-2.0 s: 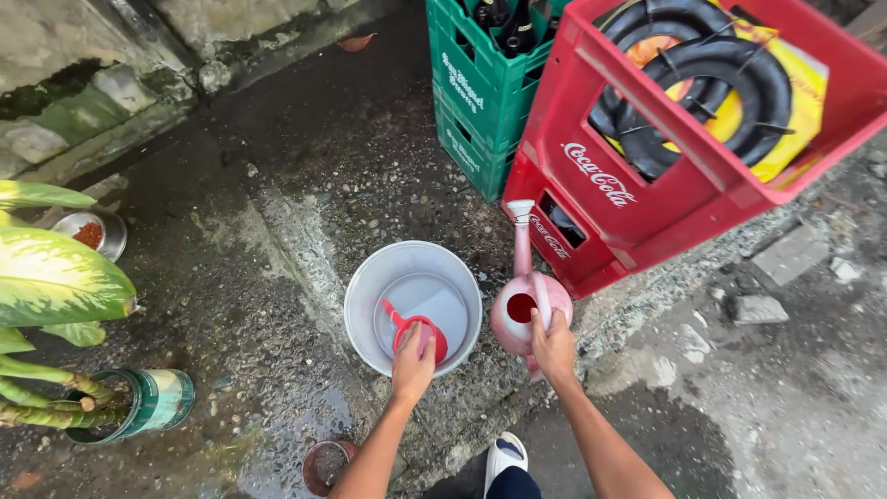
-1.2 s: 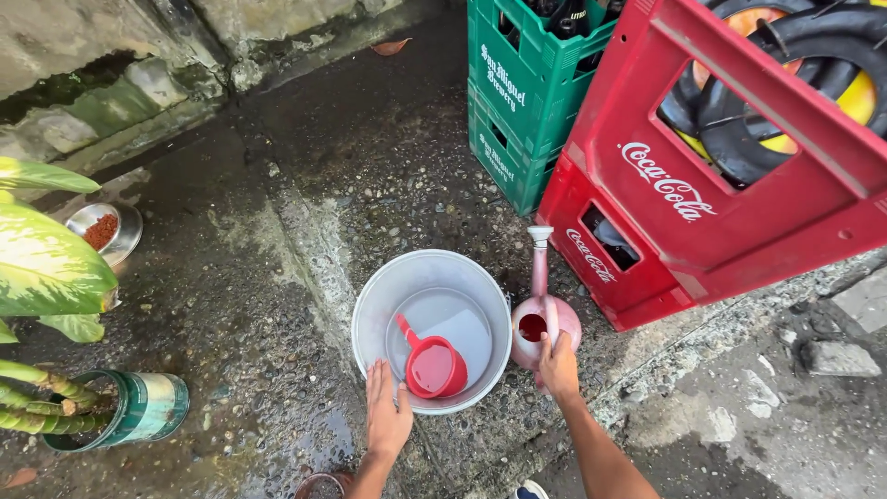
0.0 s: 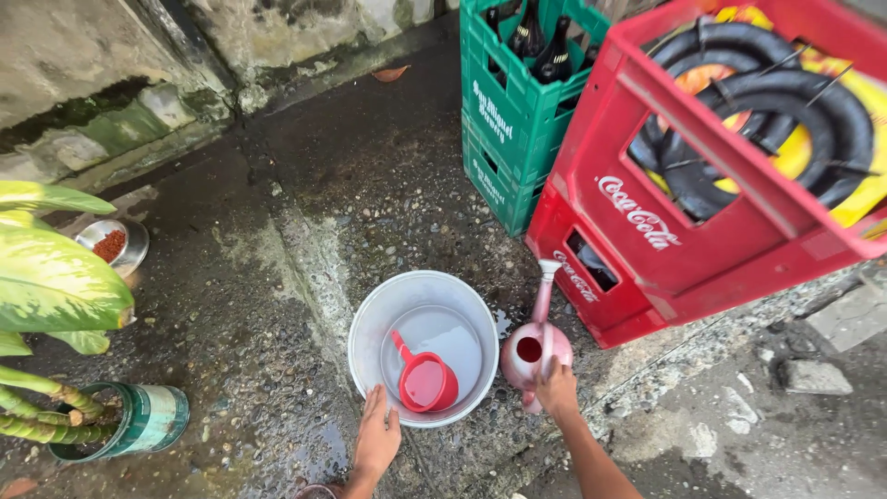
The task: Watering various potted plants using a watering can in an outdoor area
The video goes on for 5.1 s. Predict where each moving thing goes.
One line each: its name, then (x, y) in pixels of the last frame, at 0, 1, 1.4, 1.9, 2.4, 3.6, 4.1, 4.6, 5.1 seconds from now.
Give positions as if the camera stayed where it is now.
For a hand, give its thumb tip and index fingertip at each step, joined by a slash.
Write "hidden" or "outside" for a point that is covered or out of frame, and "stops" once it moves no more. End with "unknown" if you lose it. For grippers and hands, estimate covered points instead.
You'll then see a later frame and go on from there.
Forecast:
left hand: (395, 409)/(380, 386) (383, 454)/(377, 407) (371, 490)/(361, 423) (413, 490)/(398, 420) (427, 498)/(403, 426) (239, 250)/(257, 192) (167, 213)/(203, 155) (207, 173)/(244, 125) (241, 185)/(266, 137)
right hand: (530, 370)/(548, 357) (505, 423)/(508, 366) (529, 487)/(527, 405) (580, 498)/(562, 410) (601, 492)/(574, 398) (396, 292)/(431, 231) (363, 250)/(422, 187) (442, 233)/(483, 166) (451, 242)/(487, 175)

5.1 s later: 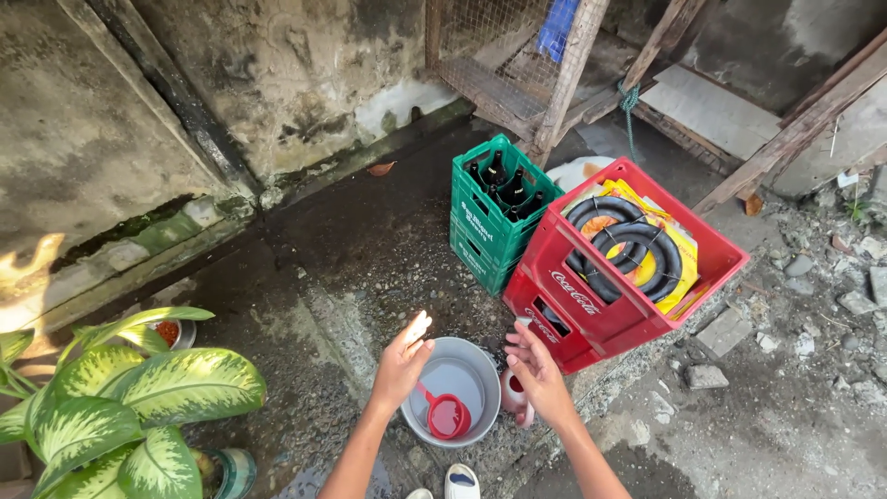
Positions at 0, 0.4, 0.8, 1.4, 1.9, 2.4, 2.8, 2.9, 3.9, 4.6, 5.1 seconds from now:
left hand: (432, 343)/(422, 313) (408, 355)/(401, 323) (398, 363)/(395, 330) (403, 356)/(400, 329) (419, 369)/(413, 347) (424, 372)/(418, 352) (424, 370)/(415, 351) (423, 370)/(415, 352) (407, 382)/(410, 360) (405, 388)/(409, 363) (403, 389)/(408, 364)
right hand: (511, 357)/(516, 323) (483, 371)/(492, 337) (466, 377)/(478, 343) (469, 378)/(480, 351) (475, 384)/(484, 360) (465, 387)/(473, 369) (455, 393)/(459, 378) (454, 395)/(457, 381) (467, 414)/(468, 405) (457, 404)/(449, 377) (460, 405)/(458, 395)

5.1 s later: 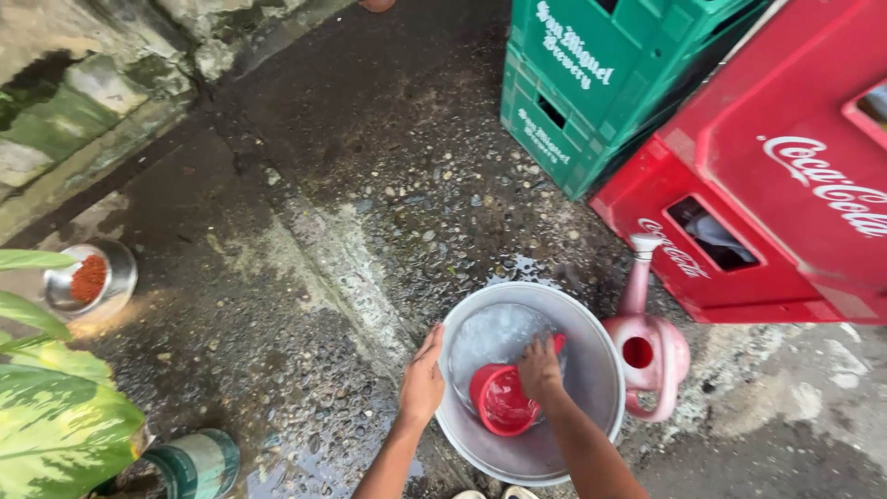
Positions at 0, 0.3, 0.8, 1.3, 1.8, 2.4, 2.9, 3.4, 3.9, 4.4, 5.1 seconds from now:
red plastic water dipper: (506, 396) (507, 372) (513, 358) (549, 378) (640, 493) outside outside outside outside outside outside
left hand: (433, 371)/(439, 328) (430, 371)/(439, 328) (430, 365)/(434, 324) (468, 399)/(455, 357) outside/(477, 422) outside outside/(563, 483) outside/(563, 418) outside/(547, 397) outside/(577, 414) outside/(675, 366)
right hand: (523, 375)/(518, 355) (532, 379)/(533, 374) (522, 383)/(527, 383) (571, 423)/(560, 438) outside outside outside outside outside outside outside

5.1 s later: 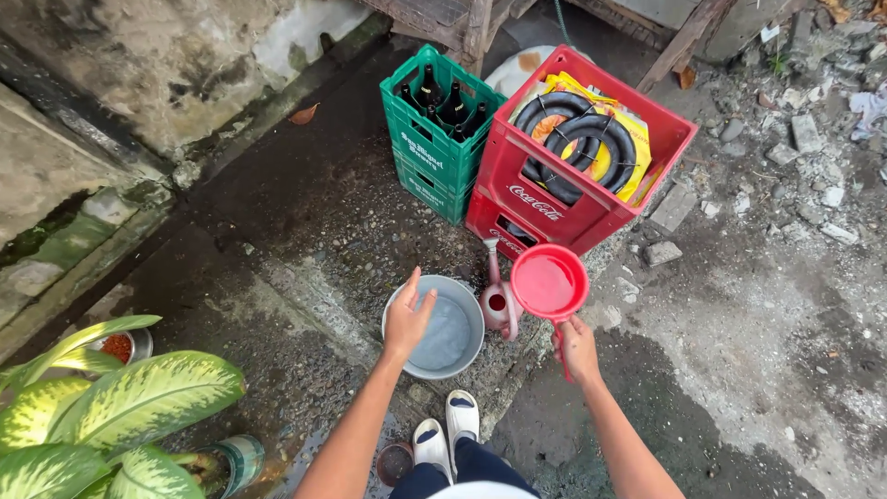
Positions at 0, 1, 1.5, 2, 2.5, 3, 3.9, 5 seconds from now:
red plastic water dipper: (549, 283) (551, 279) (548, 277) (551, 278) (554, 276) (554, 275) (560, 271) (562, 263)
left hand: (435, 296)/(420, 270) (487, 274)/(476, 256) stops
right hand: (561, 326)/(553, 331) (557, 318)/(560, 324) (555, 315)/(557, 321) (557, 316)/(558, 321) (559, 314)/(562, 320) (560, 314)/(564, 320) (563, 311)/(569, 316) (565, 304)/(573, 309)

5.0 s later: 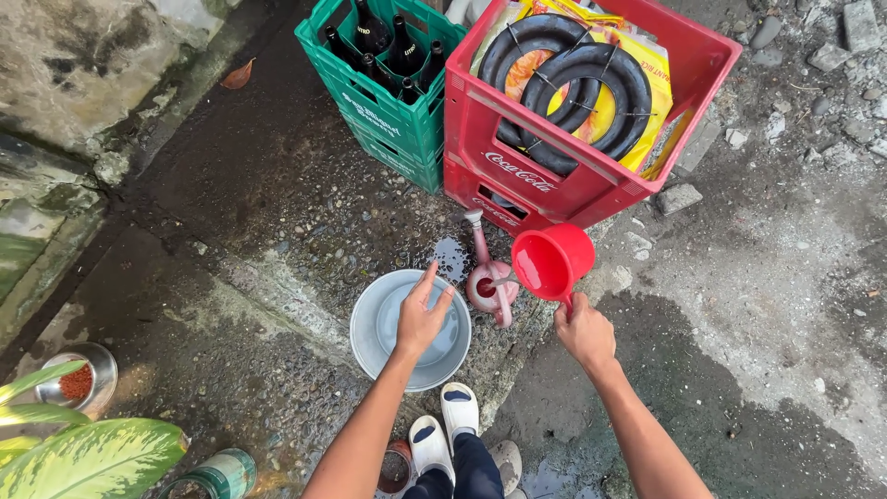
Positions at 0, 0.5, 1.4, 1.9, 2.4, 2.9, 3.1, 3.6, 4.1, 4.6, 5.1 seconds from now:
red plastic water dipper: (552, 262) (551, 259) (546, 256) (557, 259) (463, 307) (403, 341) stops
left hand: (451, 291)/(436, 262) (448, 292)/(433, 264) (446, 294)/(430, 267) (433, 297)/(417, 270) (392, 313)/(375, 289) (328, 342)/(312, 319) (318, 355)/(302, 330) (290, 398)/(281, 360) (280, 427)/(275, 378) (280, 440)/(279, 385) (286, 449)/(291, 389)
right hand: (559, 309)/(569, 312) (557, 311)/(568, 313) (556, 311)/(565, 312) (556, 310)/(560, 315) (472, 351)/(466, 349) (431, 358)/(429, 353) (428, 352)/(424, 346) (437, 370)/(432, 336) (441, 407)/(433, 361) (450, 427)/(441, 379) (476, 453)/(472, 402)

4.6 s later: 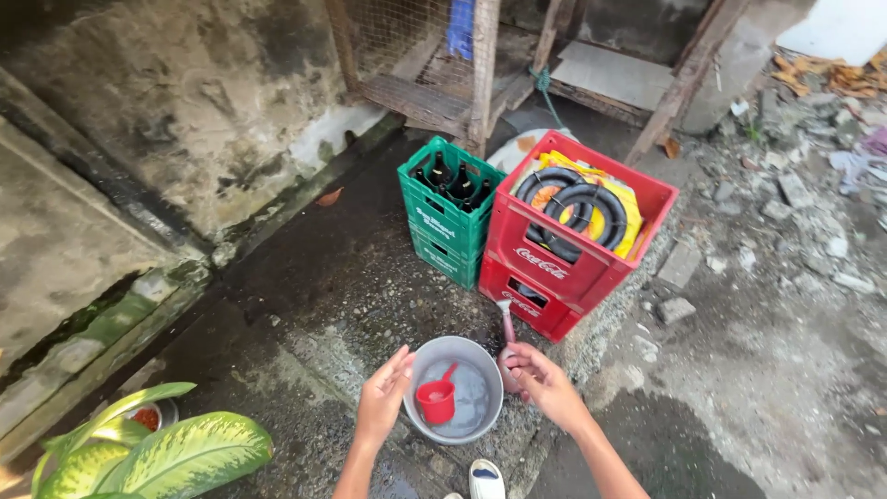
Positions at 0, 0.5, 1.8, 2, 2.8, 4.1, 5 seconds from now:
left hand: (409, 373)/(404, 348) (414, 376)/(412, 350) (532, 328)/(514, 312) (560, 329)/(538, 315) (551, 377)/(526, 363) (559, 374)/(528, 361) (577, 390)/(547, 381)
right hand: (513, 370)/(506, 347) (532, 376)/(527, 354) (622, 301)/(603, 285) (638, 293)/(615, 279) (611, 323)/(584, 304) (614, 328)/(585, 309) (615, 340)/(585, 325)

